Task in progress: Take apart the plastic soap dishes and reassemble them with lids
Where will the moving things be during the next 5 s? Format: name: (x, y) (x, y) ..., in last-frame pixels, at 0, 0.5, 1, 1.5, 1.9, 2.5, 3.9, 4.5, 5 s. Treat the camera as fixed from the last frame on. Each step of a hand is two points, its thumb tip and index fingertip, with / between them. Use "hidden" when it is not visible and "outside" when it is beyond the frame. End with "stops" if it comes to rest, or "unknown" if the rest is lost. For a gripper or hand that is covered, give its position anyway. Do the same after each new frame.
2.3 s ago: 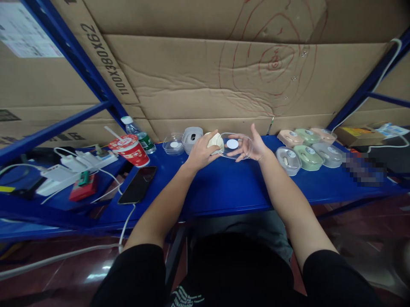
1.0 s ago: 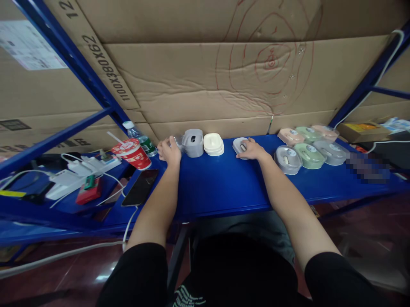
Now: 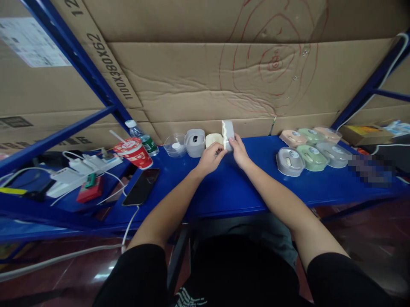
gray soap dish base: (228, 135) (235, 136) (202, 129) (192, 132) (191, 134) (190, 134) (188, 124) (212, 132) (217, 129)
cream soap dish insert: (224, 135) (190, 120) (162, 107) (163, 113) (166, 114) (212, 125) (215, 139) hidden hidden
left hand: (225, 150)/(223, 152) (193, 137)/(195, 136) (171, 132)/(173, 131) (170, 133)/(172, 132) (173, 132)/(173, 132) (212, 142)/(212, 141) (192, 133)/(186, 133) (200, 135)/(197, 126) (212, 145)/(209, 141)
right hand: (232, 133)/(227, 131) (244, 127)/(230, 137) (196, 136)/(204, 136) (182, 141)/(192, 136) (181, 143)/(193, 136) (214, 141)/(216, 128) (219, 148)/(222, 137) (213, 149)/(211, 137) (220, 144)/(220, 135)

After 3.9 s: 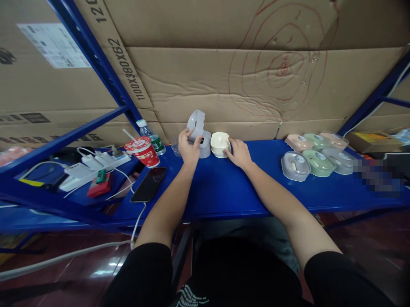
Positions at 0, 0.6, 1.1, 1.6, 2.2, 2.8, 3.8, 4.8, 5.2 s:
gray soap dish base: (196, 125) (219, 134) (224, 131) (202, 131) (201, 136) stops
clear plastic lid: (296, 165) (296, 165) (296, 165) (296, 165) (296, 165) hidden (246, 150) (182, 142) (182, 143)
gray soap dish base: (296, 167) (296, 167) (296, 167) (296, 167) (296, 167) (296, 167) (296, 167) (245, 156) (246, 156)
left hand: (200, 135)/(193, 135) (208, 137)/(204, 128) (218, 147)/(215, 143) (206, 146)/(201, 144) (205, 148)/(202, 141) (208, 147)/(202, 138) (234, 161)/(239, 155) (189, 146)/(189, 146) (187, 142)/(187, 142)
right hand: (225, 150)/(228, 139) (219, 150)/(217, 139) (226, 146)/(226, 137) (229, 146)/(232, 133) (232, 142)/(236, 129) (264, 157)/(272, 150) (253, 139)/(253, 142) (245, 165)/(247, 150) (248, 167)/(248, 149)

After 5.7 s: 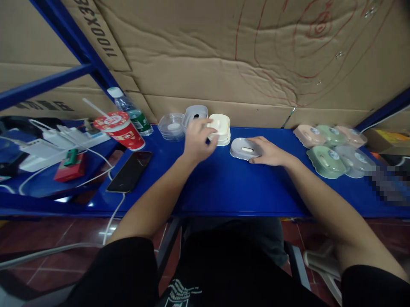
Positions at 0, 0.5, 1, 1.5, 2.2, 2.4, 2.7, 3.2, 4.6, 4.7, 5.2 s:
gray soap dish base: (245, 149) (242, 155) (244, 152) (250, 146) (203, 96) (193, 109) (194, 112) stops
cream soap dish insert: hidden hidden (246, 165) (246, 165) (246, 165) (246, 165) (235, 174) (240, 161) (219, 123) stops
left hand: (216, 136)/(215, 132) (237, 168)/(238, 147) (239, 170)/(241, 146) (236, 157)/(239, 142) (208, 125)/(197, 117) (199, 125)/(188, 117) (201, 127)/(191, 117) (200, 125)/(194, 123) (202, 126)/(188, 112) stops
right hand: (249, 163)/(244, 140) (246, 162)/(245, 141) (248, 159)/(251, 136) (270, 144)/(260, 139) (257, 149)/(253, 139) (258, 157)/(245, 147) (250, 170)/(239, 169) (247, 171)/(245, 170) (226, 135)/(222, 121) (224, 135)/(222, 118) (263, 130)/(273, 113)

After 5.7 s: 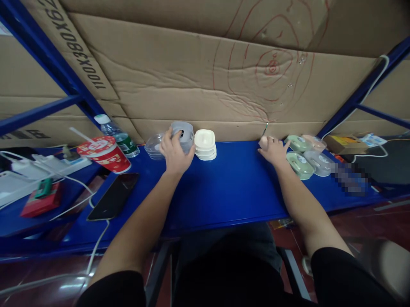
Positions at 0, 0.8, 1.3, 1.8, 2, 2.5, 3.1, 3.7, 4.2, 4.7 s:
clear plastic lid: (268, 142) (237, 152) (158, 114) (157, 142) stops
pink soap dish base: (266, 143) (233, 161) (233, 161) (232, 162) (232, 162) (231, 159) (228, 159) (226, 160) (235, 155) (180, 130)
left hand: (194, 147)/(181, 132) (216, 163)/(219, 155) (171, 137)/(161, 129) (164, 146)/(155, 139) (167, 147)/(156, 138) (163, 145)/(152, 136) (224, 168)/(222, 154) (224, 175)/(221, 151) (224, 171)/(225, 162) (186, 141)/(173, 132)
right hand: (259, 149)/(268, 139) (249, 142)/(240, 145) (238, 150)/(239, 145) (237, 154)/(236, 149) (237, 156)/(235, 150) (233, 173)/(229, 154) (231, 164)/(228, 151) (231, 164)/(227, 153) (254, 137)/(239, 145) (240, 170)/(228, 167)

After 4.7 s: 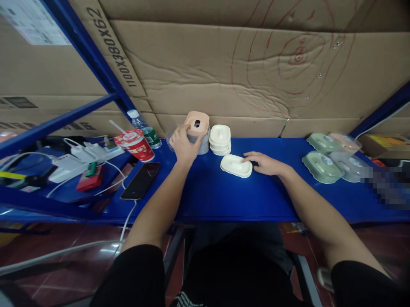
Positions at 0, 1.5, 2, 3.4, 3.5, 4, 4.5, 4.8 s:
cream soap dish insert: (236, 166) (215, 132) (219, 133) stops
clear plastic lid: (322, 165) (322, 165) hidden (250, 152) (252, 154) (212, 123) (172, 127) (176, 135)
green soap dish base: (322, 168) (322, 168) hidden (254, 162) (254, 159) stops
left hand: (202, 135)/(190, 126) (204, 137)/(190, 123) (206, 137)/(193, 122) (235, 161)/(240, 154) (237, 164)/(240, 156) (213, 141)/(202, 138) (181, 133)/(179, 131) (184, 137)/(182, 135)
right hand: (254, 167)/(241, 163) (220, 142)/(220, 134) (294, 155)/(306, 146) (254, 157)/(249, 148) (258, 153)/(250, 150) (273, 136)/(265, 140) (262, 143)/(263, 143) (252, 157)/(253, 149)

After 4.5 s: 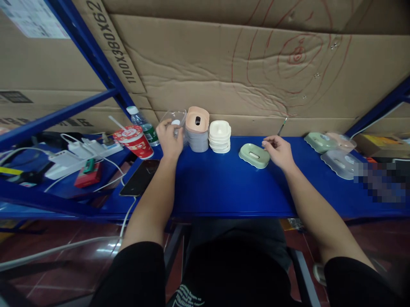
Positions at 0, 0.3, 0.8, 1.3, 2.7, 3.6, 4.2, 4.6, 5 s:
clear plastic lid: (174, 123) (177, 131) (172, 133) stops
green soap dish base: (254, 155) (254, 155) (250, 155) (242, 159) (218, 116) (198, 117) stops
cream soap dish insert: hidden hidden hidden hidden (241, 164) (238, 161) (235, 126) (218, 126) (219, 127)
left hand: (181, 130)/(179, 129) (184, 135)/(182, 133) (186, 131)/(179, 122) (239, 166)/(240, 152) (216, 139)/(208, 135) (206, 131)/(191, 114) (206, 132)/(189, 114) (204, 133)/(187, 115) (204, 135)/(186, 116)
right hand: (261, 141)/(263, 142) (251, 155)/(252, 147) (250, 165)/(249, 145) (241, 169)/(239, 149) (254, 149)/(250, 146) (252, 168)/(248, 166) (239, 141)/(238, 139) (223, 136)/(220, 133) (259, 133)/(265, 122)

